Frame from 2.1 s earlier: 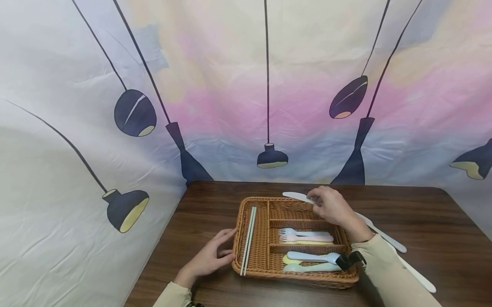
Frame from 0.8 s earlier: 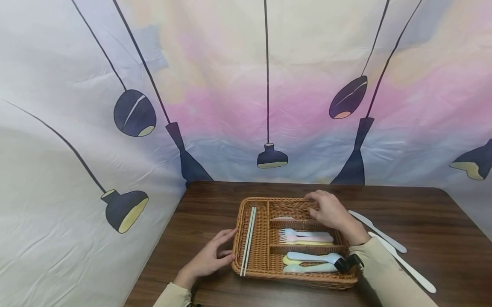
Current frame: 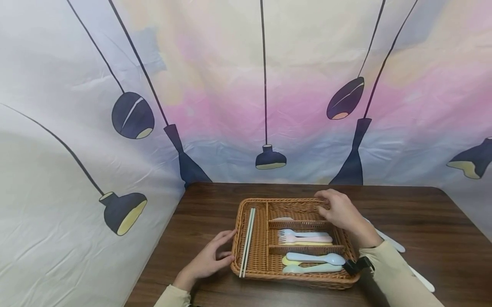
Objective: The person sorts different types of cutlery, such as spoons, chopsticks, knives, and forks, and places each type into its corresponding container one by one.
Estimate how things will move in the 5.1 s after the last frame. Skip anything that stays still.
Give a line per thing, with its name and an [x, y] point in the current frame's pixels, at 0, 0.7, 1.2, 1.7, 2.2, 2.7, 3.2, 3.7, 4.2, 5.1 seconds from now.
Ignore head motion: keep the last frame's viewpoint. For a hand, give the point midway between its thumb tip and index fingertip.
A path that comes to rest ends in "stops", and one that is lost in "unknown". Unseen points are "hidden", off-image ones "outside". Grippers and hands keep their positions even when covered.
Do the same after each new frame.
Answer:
light blue plastic knife: [379, 233] [379, 233] [379, 233] [379, 233] [379, 233] [379, 233] [372, 227] stops
right hand: [311, 203] [328, 204] [337, 206] [347, 211] [353, 215] [358, 221] [363, 225] [366, 226] [371, 229] [370, 229]

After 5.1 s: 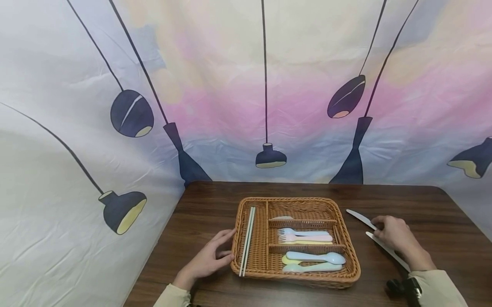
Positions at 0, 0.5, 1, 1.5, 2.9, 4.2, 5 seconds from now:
light blue plastic knife: [373, 227] [369, 218] [359, 209] [344, 202] [311, 199] [299, 216] [300, 213]
right hand: [370, 228] [365, 219] [353, 209] [339, 202] [305, 200] [297, 204] [301, 203]

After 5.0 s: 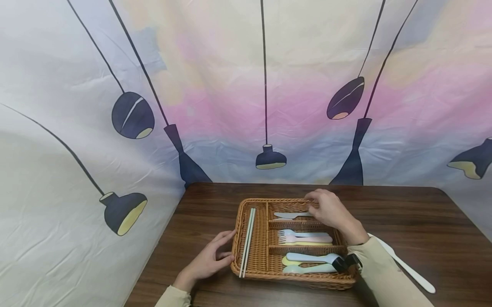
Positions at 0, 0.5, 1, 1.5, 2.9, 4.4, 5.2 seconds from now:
greenish white plastic knife: [400, 261] [400, 261] [400, 261] [400, 261] [400, 261] [378, 245] [378, 241]
right hand: [300, 204] [309, 202] [325, 204] [338, 208] [365, 230] [373, 242] [372, 240]

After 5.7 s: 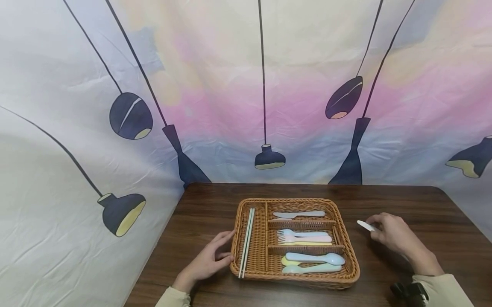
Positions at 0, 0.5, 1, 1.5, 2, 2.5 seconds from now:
greenish white plastic knife: [373, 229] [363, 216] [346, 207] [331, 201] [317, 197] hidden
right hand: [365, 229] [355, 216] [338, 206] [321, 200] [306, 198] unknown

